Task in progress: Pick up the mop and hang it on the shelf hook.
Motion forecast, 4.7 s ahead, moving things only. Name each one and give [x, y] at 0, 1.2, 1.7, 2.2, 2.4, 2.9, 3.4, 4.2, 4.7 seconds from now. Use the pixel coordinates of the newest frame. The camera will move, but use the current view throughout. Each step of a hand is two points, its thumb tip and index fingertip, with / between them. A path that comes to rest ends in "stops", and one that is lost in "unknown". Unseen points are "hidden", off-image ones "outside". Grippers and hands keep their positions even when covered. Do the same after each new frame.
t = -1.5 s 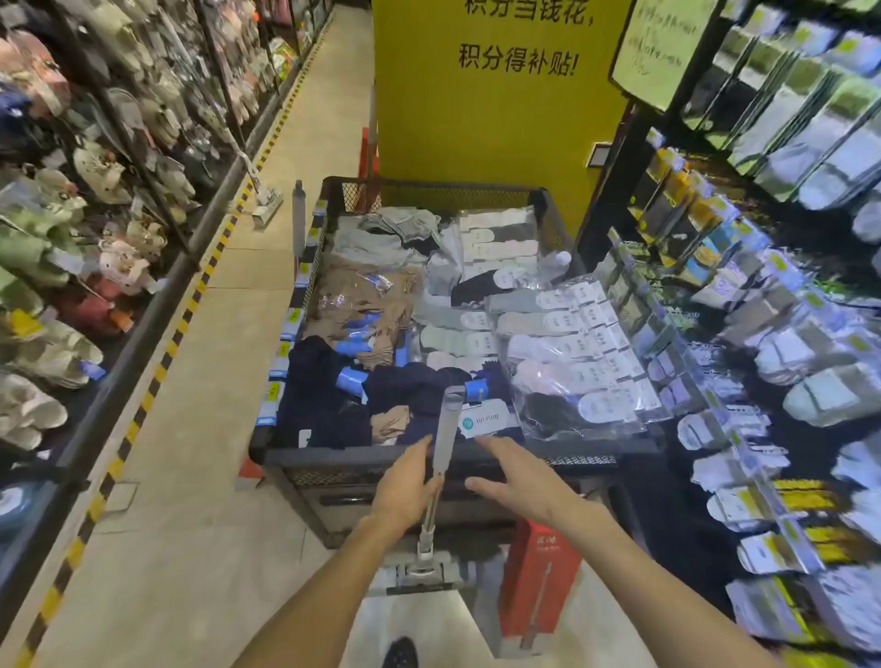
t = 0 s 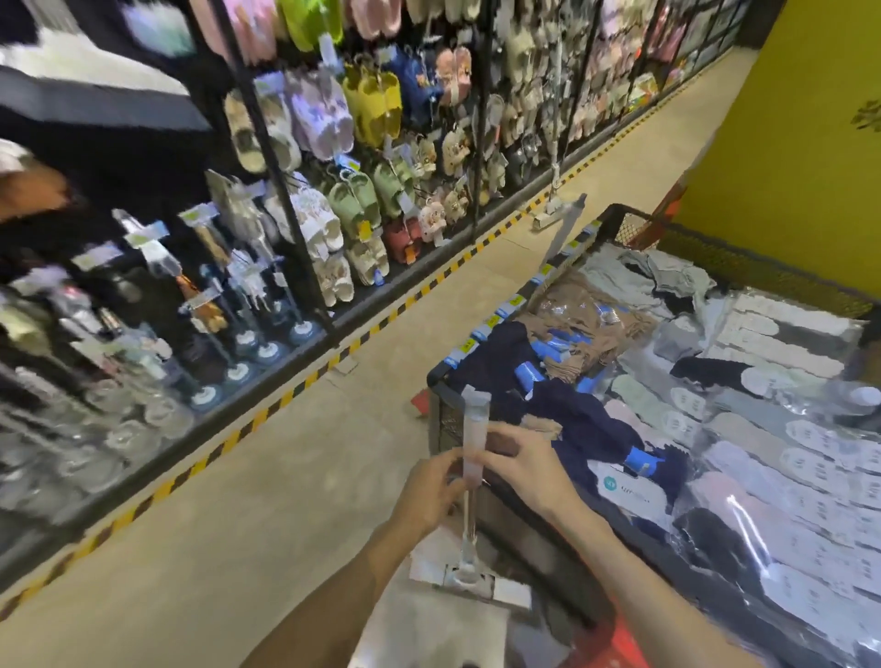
white flat mop with steel pole: [471, 507] outside outside outside outside outside outside outside outside
left hand: [473, 478]/[476, 459] outside outside unknown
right hand: [471, 453]/[469, 438] outside unknown

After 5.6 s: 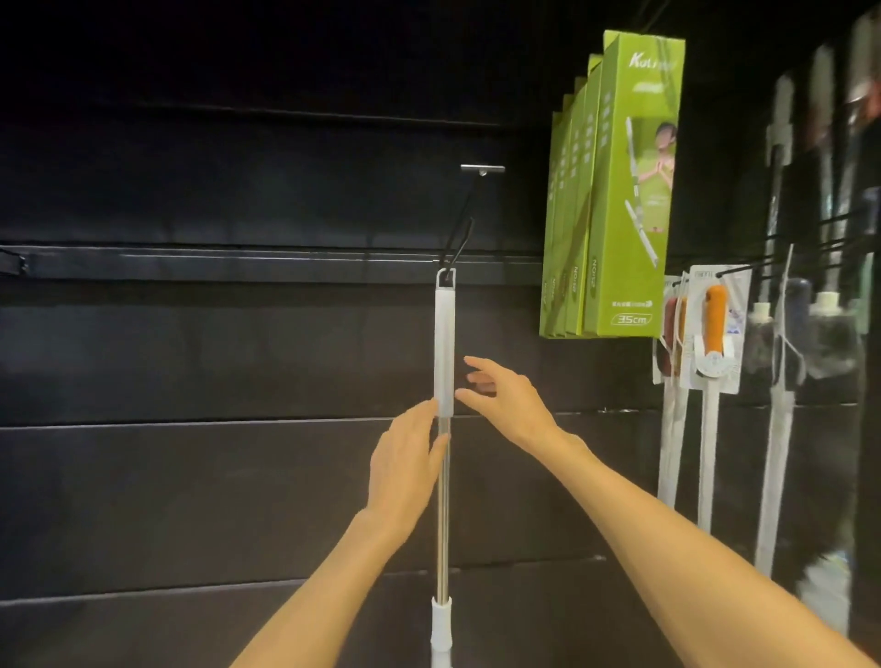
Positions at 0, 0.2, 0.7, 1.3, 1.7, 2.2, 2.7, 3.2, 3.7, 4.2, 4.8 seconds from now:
left hand: [448, 433]/[435, 398] [455, 506]/[448, 465] outside outside unknown
right hand: [456, 389]/[467, 357] [483, 470]/[493, 420] outside unknown

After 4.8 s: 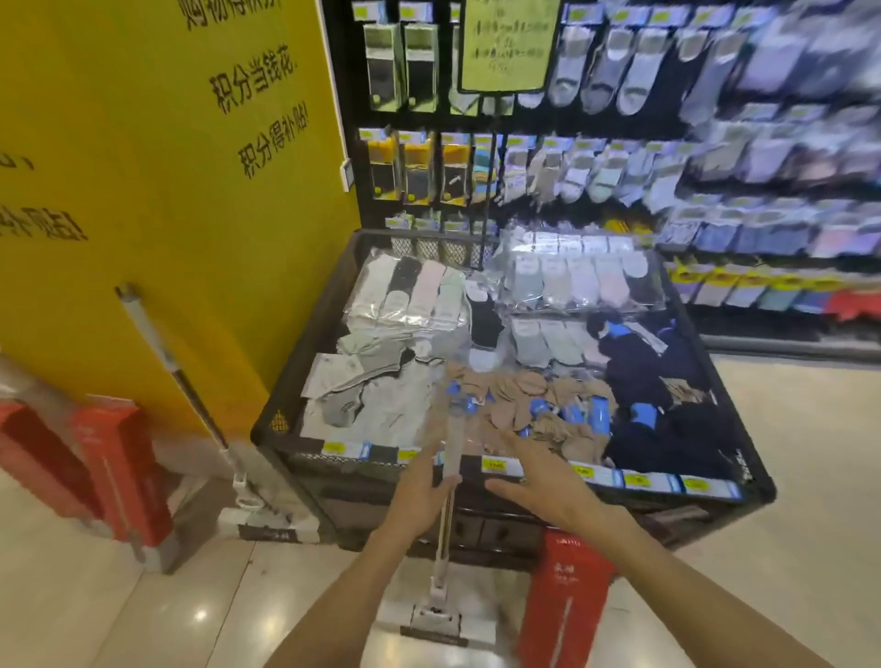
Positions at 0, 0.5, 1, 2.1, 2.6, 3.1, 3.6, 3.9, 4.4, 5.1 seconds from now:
white flat mop with steel pole: [445, 523] [445, 523] [446, 552] [437, 539] [514, 623] outside outside outside outside outside
left hand: [458, 479]/[439, 441] [453, 485]/[451, 459] [445, 510]/[445, 496] [422, 520]/[437, 492] [539, 637]/[560, 612] outside outside outside outside unknown
right hand: [487, 481]/[494, 423] [461, 481]/[473, 436] [437, 487]/[443, 464] [419, 486]/[426, 460] [550, 601]/[562, 579] outside outside unknown

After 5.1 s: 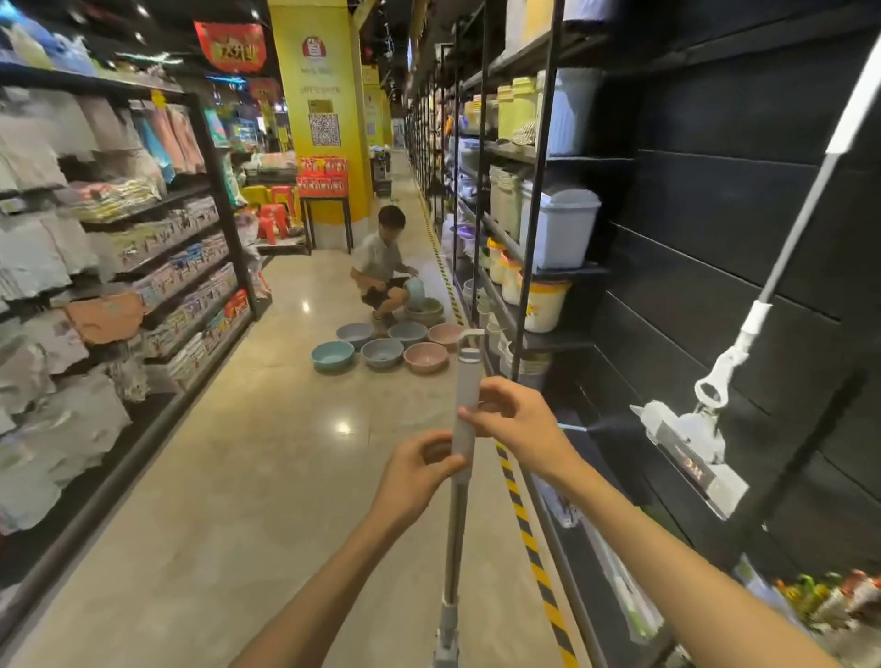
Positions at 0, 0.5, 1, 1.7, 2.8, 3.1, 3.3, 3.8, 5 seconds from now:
white flat mop with steel pole: [456, 523] [480, 367] [555, 296] [670, 211] [748, 194] [763, 209] [774, 211] [784, 217] [760, 242]
left hand: [462, 461]/[470, 438] [493, 332]/[500, 320] [573, 254]/[580, 242] [687, 166]/[689, 154] [775, 109]/[797, 105] [802, 116]/[818, 115] [814, 118]/[826, 118] [831, 121]/[832, 124] [722, 297]/[748, 283]
right hand: [464, 411]/[463, 391] [493, 289]/[500, 282] [581, 215]/[588, 214] [697, 117]/[708, 115] [795, 57]/[811, 58] [817, 64]/[834, 67] [830, 67]/[849, 68] [849, 71]/[876, 67] [725, 305]/[781, 281]

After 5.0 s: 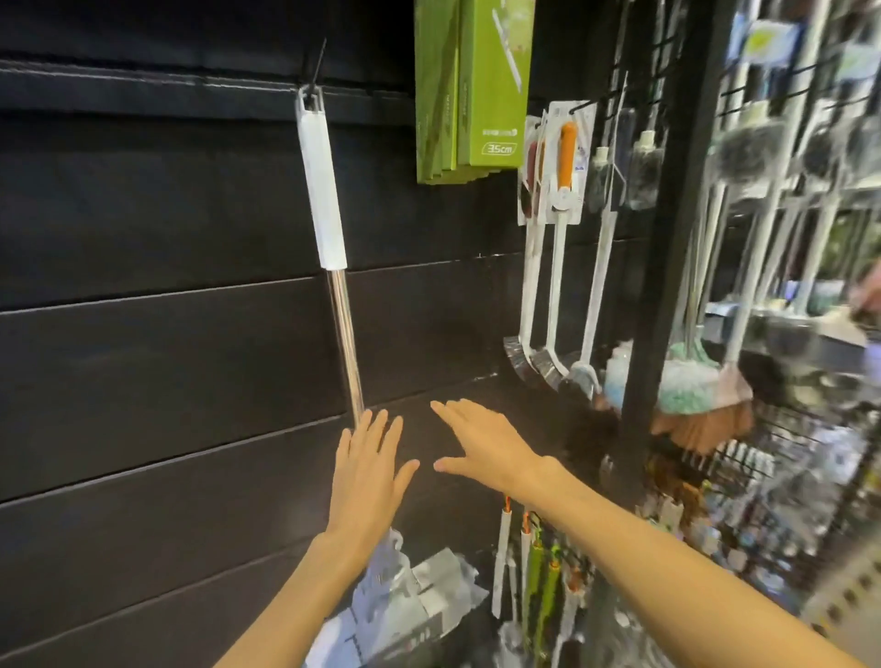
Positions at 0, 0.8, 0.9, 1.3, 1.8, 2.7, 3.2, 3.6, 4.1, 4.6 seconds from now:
left hand: [414, 458]/[396, 424] outside outside outside outside outside outside outside outside outside
right hand: [435, 461]/[436, 397] outside/[818, 649] outside outside outside outside outside outside outside outside

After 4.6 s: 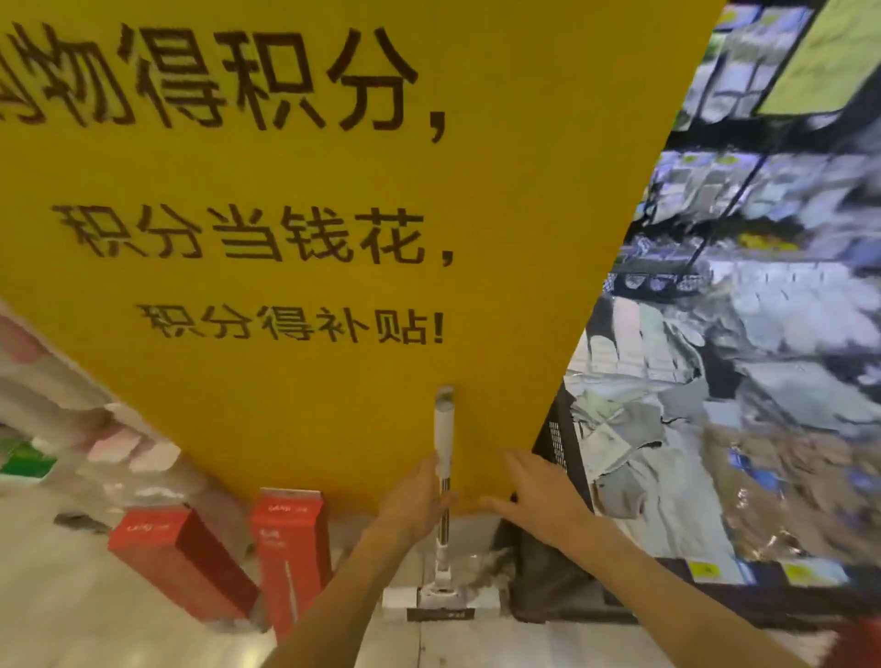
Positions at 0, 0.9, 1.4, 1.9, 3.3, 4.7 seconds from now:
white flat mop with steel pole: [443, 510] [440, 542] [449, 547] [515, 608] outside hidden
left hand: [456, 488]/[439, 454] [449, 503]/[440, 489] [462, 524]/[459, 498] [549, 610]/[560, 587] unknown
right hand: [472, 492]/[493, 455] [441, 491]/[439, 468] [455, 499]/[454, 474] [576, 586]/[587, 549] unknown

